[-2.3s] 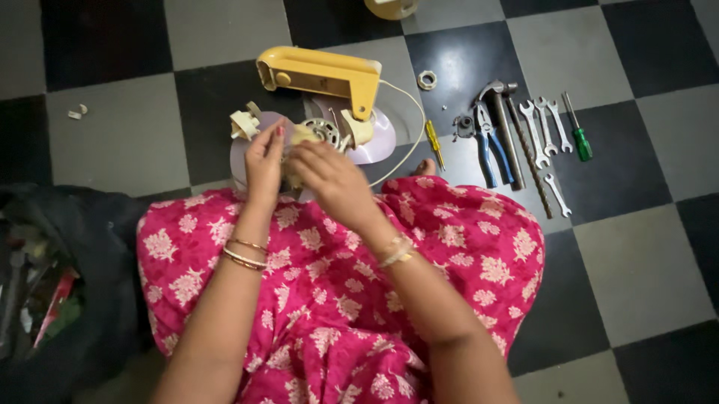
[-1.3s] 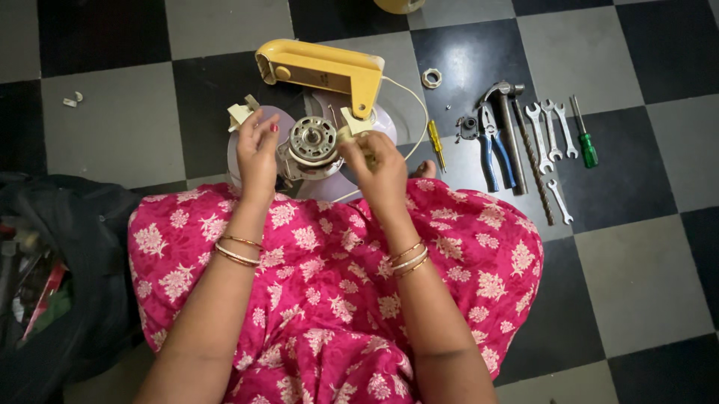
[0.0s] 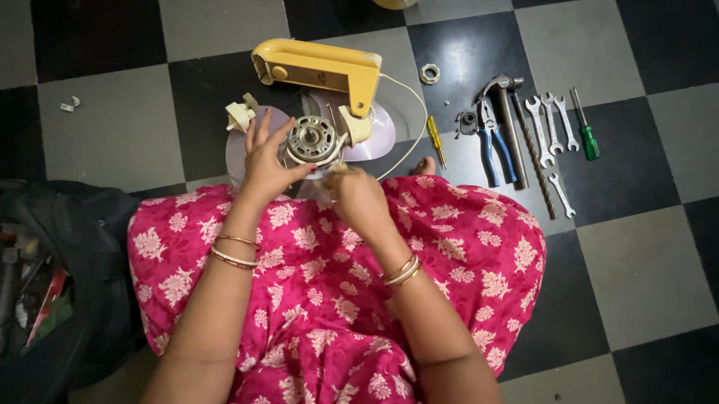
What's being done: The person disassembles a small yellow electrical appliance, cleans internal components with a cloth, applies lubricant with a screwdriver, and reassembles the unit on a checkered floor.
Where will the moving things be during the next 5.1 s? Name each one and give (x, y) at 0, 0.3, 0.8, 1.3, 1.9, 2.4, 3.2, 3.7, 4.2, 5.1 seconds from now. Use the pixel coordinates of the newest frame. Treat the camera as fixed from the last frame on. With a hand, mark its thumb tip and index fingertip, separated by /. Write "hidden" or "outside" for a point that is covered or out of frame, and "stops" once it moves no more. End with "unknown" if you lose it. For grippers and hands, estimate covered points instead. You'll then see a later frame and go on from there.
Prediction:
beige cleaning cloth: (336, 171) (327, 138) (312, 154) (313, 161) (336, 162) (317, 161) (300, 163) (342, 128) (343, 115) (321, 139)
left hand: (312, 169)/(294, 122) (292, 151)/(290, 126) (264, 137)/(272, 139) (286, 129)/(280, 118) (298, 139)/(290, 121) stops
right hand: (343, 188)/(331, 179) (344, 163)/(328, 138) (330, 173)/(312, 166) (317, 186)/(300, 171) (350, 173)/(333, 151) (335, 173)/(313, 162) (310, 191)/(295, 175) (355, 138)/(340, 117) (352, 123)/(355, 103) (316, 149)/(323, 137)

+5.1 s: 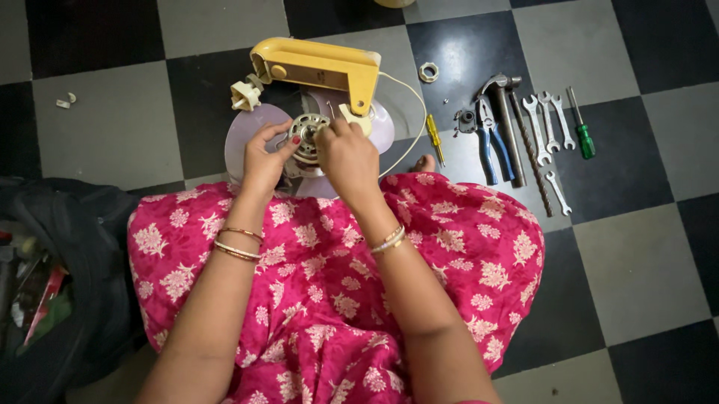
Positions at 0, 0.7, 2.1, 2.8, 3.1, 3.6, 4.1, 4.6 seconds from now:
beige cleaning cloth: (322, 137) hidden (316, 108) (317, 107) (318, 107) (358, 122) (338, 157) (328, 149)
left hand: (299, 139)/(291, 124) (309, 162)/(291, 125) (332, 165)/(292, 123) (328, 165)/(258, 126) (333, 164)/(265, 123) (323, 159)/(287, 115) (303, 126)/(312, 113) (302, 125)/(306, 120)
right hand: (317, 147)/(325, 135) (333, 136)/(323, 117) (319, 117)/(316, 101) (285, 117)/(285, 114) (325, 111)/(317, 99) (359, 137)/(358, 115) (333, 170)/(343, 147) (333, 160)/(335, 136)

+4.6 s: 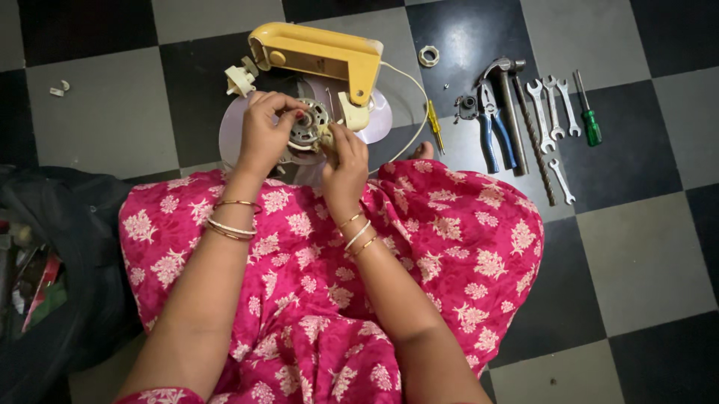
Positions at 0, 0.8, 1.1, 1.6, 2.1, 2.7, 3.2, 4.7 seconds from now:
beige cleaning cloth: (326, 138) (325, 142) (292, 144) (336, 153) (327, 153) (296, 159) (317, 159) (339, 140)
right hand: (331, 150)/(332, 124) (322, 151)/(330, 130) (294, 179)/(284, 156) (333, 170)/(327, 154) (333, 171)/(327, 139) (299, 181)/(295, 173) (316, 170)/(316, 160) (332, 145)/(340, 137)

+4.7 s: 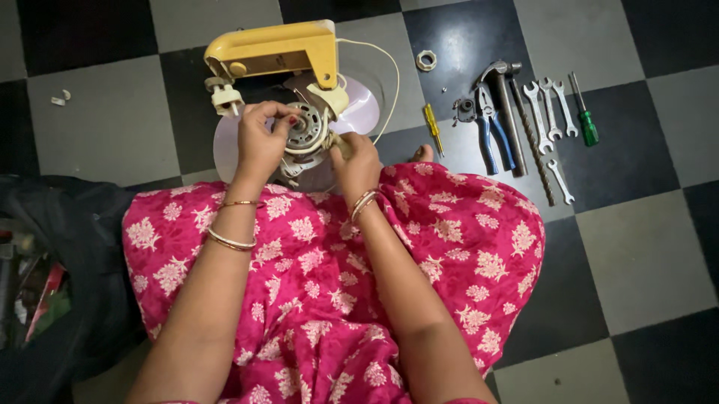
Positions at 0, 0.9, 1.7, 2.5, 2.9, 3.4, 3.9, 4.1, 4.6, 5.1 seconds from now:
beige cleaning cloth: (336, 144) (340, 142) (340, 152) (333, 148) (332, 142) (327, 161) (312, 108) (307, 144) (310, 121) (314, 98)
left hand: (291, 119)/(295, 115) (291, 118)/(294, 116) (291, 119)/(294, 115) (289, 119)/(290, 115) (289, 118)/(292, 115) (291, 120)/(293, 116) (295, 154)/(276, 98) (301, 160)/(282, 101) (294, 141)/(275, 108) (310, 154)/(247, 99)
right hand: (330, 149)/(337, 140) (334, 151)/(353, 124) (337, 154)/(356, 142) (331, 152)/(349, 135) (330, 155)/(339, 136) (323, 166)/(332, 139) (306, 141)/(303, 117) (310, 157)/(300, 149) (264, 134)/(262, 112) (328, 110)/(307, 104)

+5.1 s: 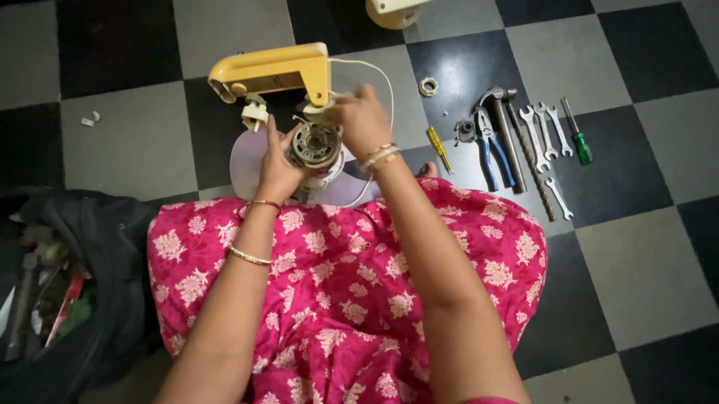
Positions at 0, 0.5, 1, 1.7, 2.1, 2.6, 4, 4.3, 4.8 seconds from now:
yellow table fan with exposed motor and lilac blades: (316, 135) (313, 140) (299, 132) (302, 126) (310, 138) (315, 132) stops
beige cleaning cloth: (327, 114) (324, 110) (320, 105) (299, 129) (318, 117) (313, 135) (311, 167) (361, 143) (337, 141)
left hand: (322, 168)/(264, 116) (321, 168)/(261, 117) (314, 166)/(265, 117) (314, 164)/(269, 115) (324, 164)/(270, 116) (307, 155)/(267, 122) (316, 163)/(265, 114) (323, 176)/(284, 116) (313, 177)/(301, 120)
right hand: (340, 126)/(320, 121) (316, 134)/(315, 123) (313, 159)/(301, 145) (312, 143)/(301, 129) (331, 136)/(315, 125) (296, 164)/(291, 145) (323, 180)/(319, 181) (364, 156)/(367, 142) (346, 150)/(347, 136)

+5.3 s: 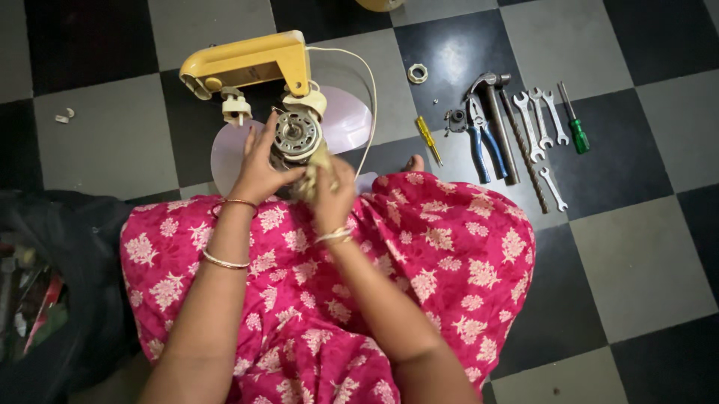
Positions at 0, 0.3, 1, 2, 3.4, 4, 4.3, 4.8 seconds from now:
beige cleaning cloth: (316, 173) (321, 161) (338, 131) (401, 140) (408, 136) stops
left hand: (304, 172)/(273, 113) (292, 173)/(278, 115) (310, 161)/(267, 118) (299, 161)/(274, 116) (301, 171)/(266, 96) (186, 131)/(156, 96) (195, 109)/(177, 94) (258, 122)/(231, 101)
right hand: (324, 161)/(332, 148) (326, 148)/(328, 138) (343, 130)/(339, 118) (398, 130)/(413, 118) (435, 89)/(431, 85) (459, 110)/(473, 98) (450, 94)/(461, 81) (373, 156)/(377, 135)

